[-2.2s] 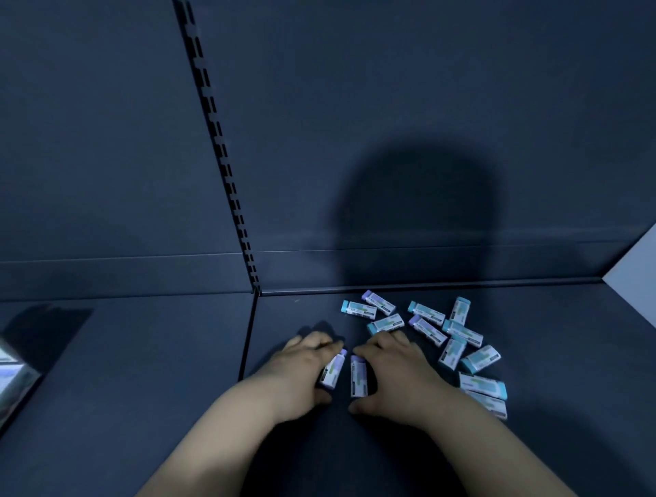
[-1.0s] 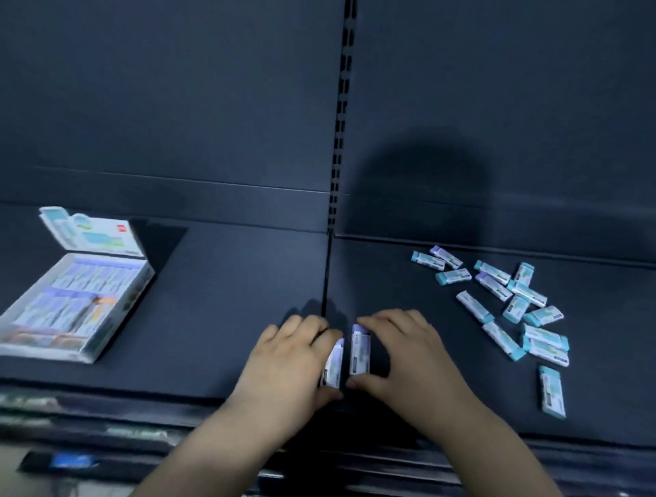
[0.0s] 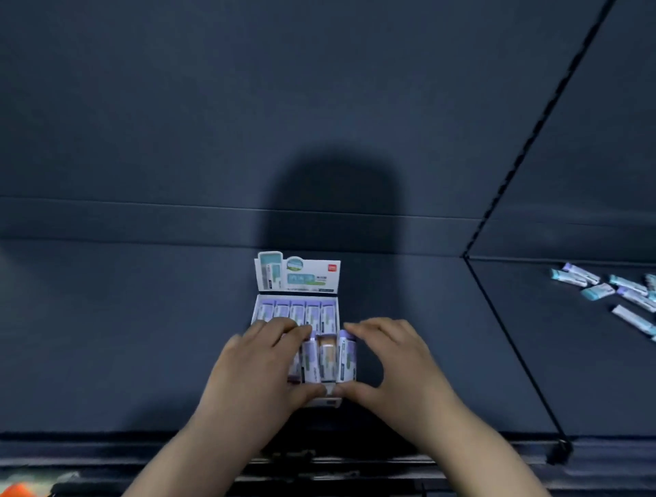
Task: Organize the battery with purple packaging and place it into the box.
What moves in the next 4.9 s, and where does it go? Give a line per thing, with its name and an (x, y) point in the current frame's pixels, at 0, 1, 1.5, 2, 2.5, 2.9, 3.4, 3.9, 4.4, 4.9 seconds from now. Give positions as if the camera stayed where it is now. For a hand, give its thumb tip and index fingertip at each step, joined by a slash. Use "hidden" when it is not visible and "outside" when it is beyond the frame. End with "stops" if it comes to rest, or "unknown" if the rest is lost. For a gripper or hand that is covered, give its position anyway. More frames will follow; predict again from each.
purple-packaged battery: (346, 357) (326, 356) (327, 355) (324, 357) stops
purple-packaged battery: (636, 298) (636, 298) (636, 298) (636, 298) (636, 298) (636, 298) (636, 298) (635, 299) (650, 294) outside
left hand: (324, 414)/(305, 346) (304, 424)/(303, 376) (314, 361)/(315, 327) (356, 346)/(353, 310) (574, 401)/(552, 352) (639, 416)/(609, 368) (627, 356)/(604, 325) (642, 323)/(613, 299) (606, 279)/(601, 268) (588, 268)/(585, 262)
right hand: (322, 386)/(335, 318) (315, 362)/(313, 330) (327, 401)/(325, 372) (366, 357)/(372, 323) (596, 419)/(584, 368) outside/(654, 380) outside (652, 300)/(649, 294) outside outside

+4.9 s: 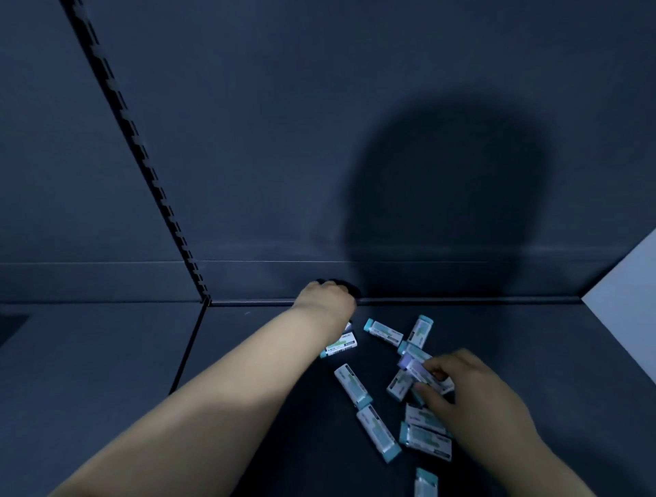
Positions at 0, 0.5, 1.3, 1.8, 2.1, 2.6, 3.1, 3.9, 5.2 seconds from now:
purple-packaged battery: (345, 325) (333, 344) (268, 456) (70, 483) outside outside outside outside outside
purple-packaged battery: (420, 373) (385, 371) (312, 440) (127, 475) outside outside outside outside outside
left hand: (335, 312)/(348, 301) (329, 339)/(337, 320) (261, 474)/(265, 463) outside/(62, 491) outside outside outside outside outside
right hand: (411, 378)/(412, 362) (374, 374)/(374, 357) (303, 449)/(295, 425) (109, 495)/(113, 464) outside outside outside outside outside

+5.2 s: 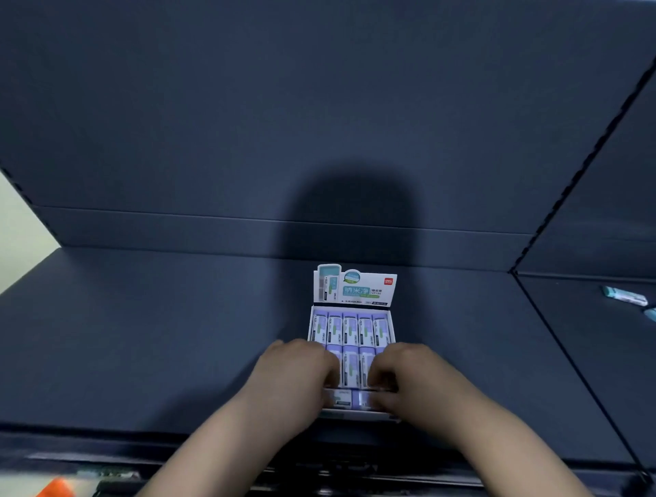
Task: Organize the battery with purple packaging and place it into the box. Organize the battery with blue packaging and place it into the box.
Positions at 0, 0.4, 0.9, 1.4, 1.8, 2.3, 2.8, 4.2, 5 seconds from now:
blue-packaged battery: (625, 296) (625, 296) (625, 296) (625, 296) (625, 296) (625, 296) (625, 296) (623, 294) (653, 320)
blue-packaged battery: (651, 314) (651, 314) (651, 314) (651, 314) (651, 314) (651, 314) (651, 314) (624, 324) (631, 332)
left hand: (335, 378)/(340, 367) (310, 336)/(313, 346) (363, 322)/(367, 286) (373, 391)/(370, 363) (601, 403)/(578, 358) outside outside (653, 326)/(615, 294) outside/(625, 292)
right hand: (365, 390)/(365, 381) (391, 348)/(383, 334) (398, 335)/(399, 308) (399, 371)/(400, 337) (615, 423)/(600, 374) outside outside (621, 299)/(613, 290) (649, 314)/(631, 300)

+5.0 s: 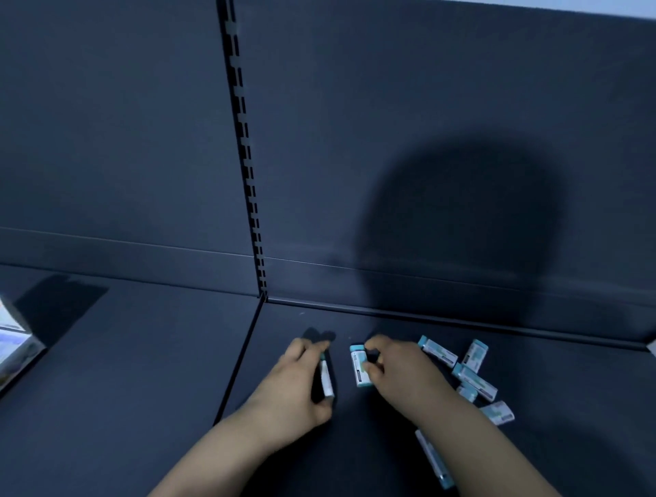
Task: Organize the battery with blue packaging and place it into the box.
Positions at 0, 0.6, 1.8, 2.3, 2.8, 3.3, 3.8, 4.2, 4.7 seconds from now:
blue-packaged battery: (361, 365) (344, 382) outside outside outside outside outside outside outside
blue-packaged battery: (326, 377) (315, 388) outside outside outside outside outside outside outside
left hand: (338, 390)/(333, 329) (329, 403)/(334, 341) outside outside/(179, 488) outside outside outside outside outside
right hand: (362, 356)/(361, 338) (334, 409)/(335, 352) outside/(291, 458) outside/(170, 466) outside outside outside outside outside/(8, 376)

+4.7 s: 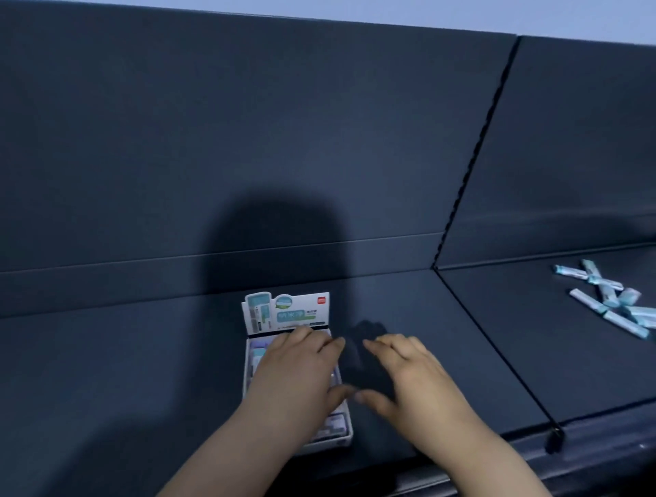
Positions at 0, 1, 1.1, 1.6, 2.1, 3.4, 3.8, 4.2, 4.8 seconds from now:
blue-packaged battery: (605, 283) (605, 283) (605, 283) (605, 283) (605, 283) (605, 319) (595, 341) (585, 334) (585, 340)
blue-packaged battery: (587, 300) (587, 300) (587, 300) (587, 300) (587, 300) (587, 300) (587, 300) (587, 300) (616, 330)
left hand: (366, 372)/(358, 313) (594, 354)/(559, 304) (589, 344)/(558, 297) (595, 324)/(571, 287) (645, 312)/(616, 281) (648, 319)/(611, 276) (632, 336)/(593, 298) (619, 328)/(584, 291) (617, 335)/(587, 298)
right hand: (351, 410)/(364, 353) (589, 360)/(569, 314) (588, 351)/(570, 309) (595, 326)/(576, 293) (641, 288)/(621, 274) (631, 316)/(639, 316) (629, 326)/(621, 327) (583, 298)/(581, 293) (606, 320)/(608, 315)

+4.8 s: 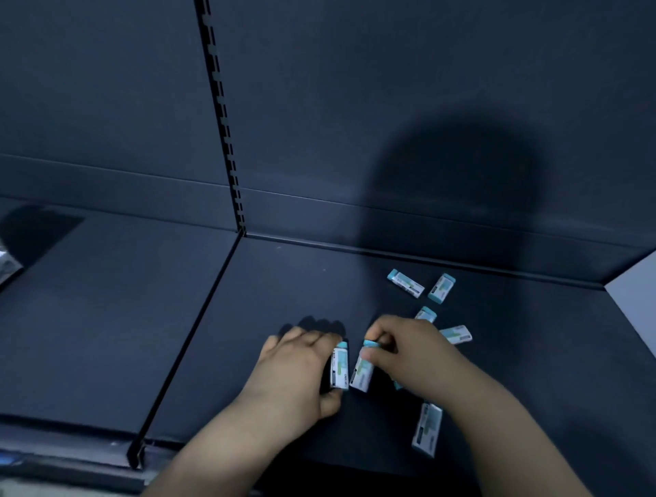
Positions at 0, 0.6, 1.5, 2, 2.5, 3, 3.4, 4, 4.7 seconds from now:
blue-packaged battery: (339, 366) (337, 366) (322, 372) (318, 377) (85, 353) outside outside outside outside
blue-packaged battery: (364, 366) (362, 368) (346, 374) (339, 376) (99, 354) outside outside outside outside
left hand: (349, 372)/(351, 313) (353, 377)/(353, 309) (339, 390)/(346, 322) (340, 401)/(338, 336) (110, 390)/(143, 324) outside outside outside outside
right hand: (359, 349)/(366, 344) (350, 390)/(348, 330) (326, 402)/(340, 329) (318, 403)/(321, 351) (97, 379)/(125, 300) outside outside outside outside

